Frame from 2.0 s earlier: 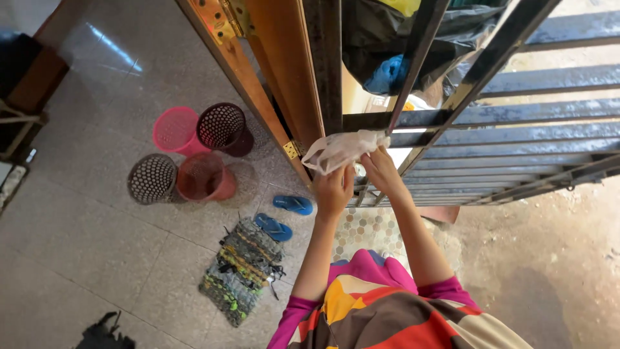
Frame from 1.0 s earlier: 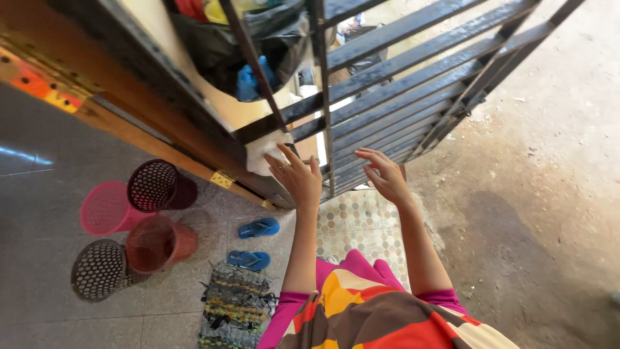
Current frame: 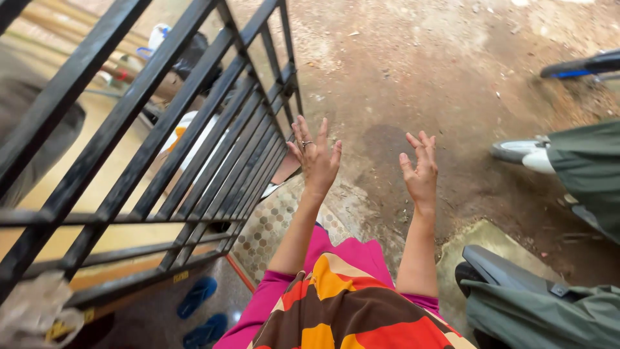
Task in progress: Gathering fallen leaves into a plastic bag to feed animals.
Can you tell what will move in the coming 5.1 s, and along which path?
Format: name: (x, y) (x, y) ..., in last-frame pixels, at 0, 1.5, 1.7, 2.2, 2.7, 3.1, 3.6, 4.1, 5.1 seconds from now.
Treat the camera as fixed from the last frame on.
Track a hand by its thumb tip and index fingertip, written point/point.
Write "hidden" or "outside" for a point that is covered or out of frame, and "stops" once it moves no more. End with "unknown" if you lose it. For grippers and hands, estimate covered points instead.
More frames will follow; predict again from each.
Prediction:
left hand: (340, 143)/(326, 119) (376, 12)/outside outside outside outside outside outside (220, 3)/(207, 7) (220, 75)/(208, 82)
right hand: (402, 154)/(409, 135) (422, 14)/outside outside outside outside outside outside outside (220, 80)/(199, 76)

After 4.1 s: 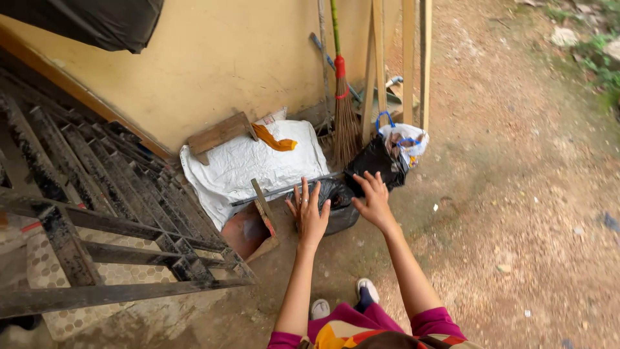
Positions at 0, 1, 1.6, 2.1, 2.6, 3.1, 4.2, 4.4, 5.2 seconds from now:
black plastic bag of dry leaves: (335, 206) (335, 206) (335, 208) (331, 205) (325, 191) (360, 177) (529, 270) (616, 320) outside
left hand: (328, 200)/(319, 182) (315, 191)/(302, 176) (315, 220)/(306, 204) (319, 219)/(311, 204) (322, 203)/(310, 189) (343, 161)/(337, 154) (557, 244)/(565, 233) outside outside
right hand: (353, 200)/(357, 175) (322, 191)/(325, 169) (338, 223)/(336, 217) (341, 225)/(340, 224) (340, 180)/(339, 177) (370, 157)/(373, 152) (561, 275)/(562, 268) (604, 315)/(615, 307) outside

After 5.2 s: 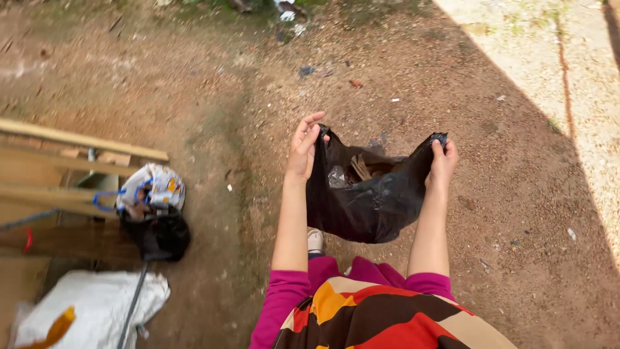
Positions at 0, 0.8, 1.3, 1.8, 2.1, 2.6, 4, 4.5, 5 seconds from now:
black plastic bag of dry leaves: (370, 192) (441, 107) (548, 126) (567, 60) (603, 30) outside outside outside outside
left hand: (317, 127)/(321, 114) (408, 68)/(412, 57) (496, 77)/(496, 68) (503, 50)/(502, 46) outside outside outside outside outside
right hand: (435, 139)/(436, 137) (501, 108)/(510, 102) outside outside outside outside outside outside outside

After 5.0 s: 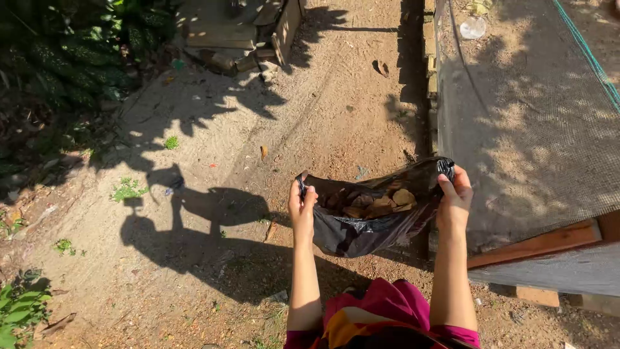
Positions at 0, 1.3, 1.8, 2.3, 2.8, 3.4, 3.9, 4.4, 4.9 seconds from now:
black plastic bag of dry leaves: (373, 209) (394, 18) outside outside outside outside outside outside outside
left hand: (311, 187)/(306, 174) outside outside outside outside outside outside outside outside
right hand: (441, 174)/(445, 165) outside outside outside outside outside outside outside outside

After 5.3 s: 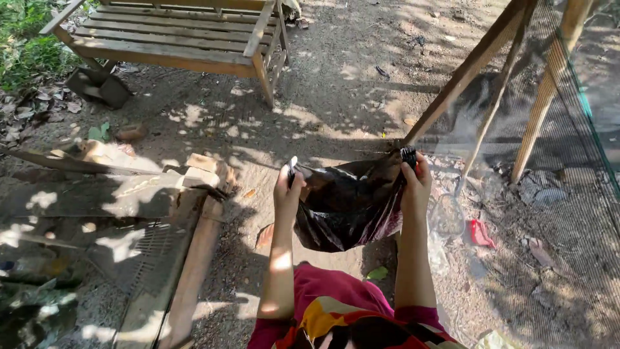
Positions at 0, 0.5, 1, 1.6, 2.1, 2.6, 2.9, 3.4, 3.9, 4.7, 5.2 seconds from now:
black plastic bag of dry leaves: (349, 202) (340, 99) (370, 46) outside outside outside outside outside outside outside outside
left hand: (300, 173)/(295, 160) (302, 84)/(295, 72) (326, 31)/(323, 26) outside outside outside outside outside outside outside outside
right hand: (405, 163)/(410, 152) (384, 72)/(389, 60) (420, 34)/(425, 27) outside outside outside outside outside outside outside outside

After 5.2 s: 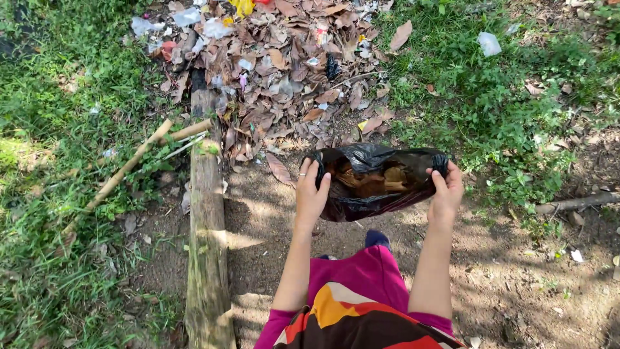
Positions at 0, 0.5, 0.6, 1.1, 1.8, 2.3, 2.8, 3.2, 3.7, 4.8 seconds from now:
black plastic bag of dry leaves: (376, 181) (376, 111) (380, 90) (368, 25) (338, 6) outside outside outside outside outside
left hand: (327, 174)/(316, 160) (334, 91)/(322, 82) (337, 69)/(325, 60) (343, 16)/(337, 13) outside/(296, 0) (335, 15)/(310, 20) outside outside outside outside
right hand: (435, 171)/(442, 158) (421, 75)/(425, 63) (429, 55)/(431, 43) (387, 58)/(387, 30) outside outside outside outside outside outside

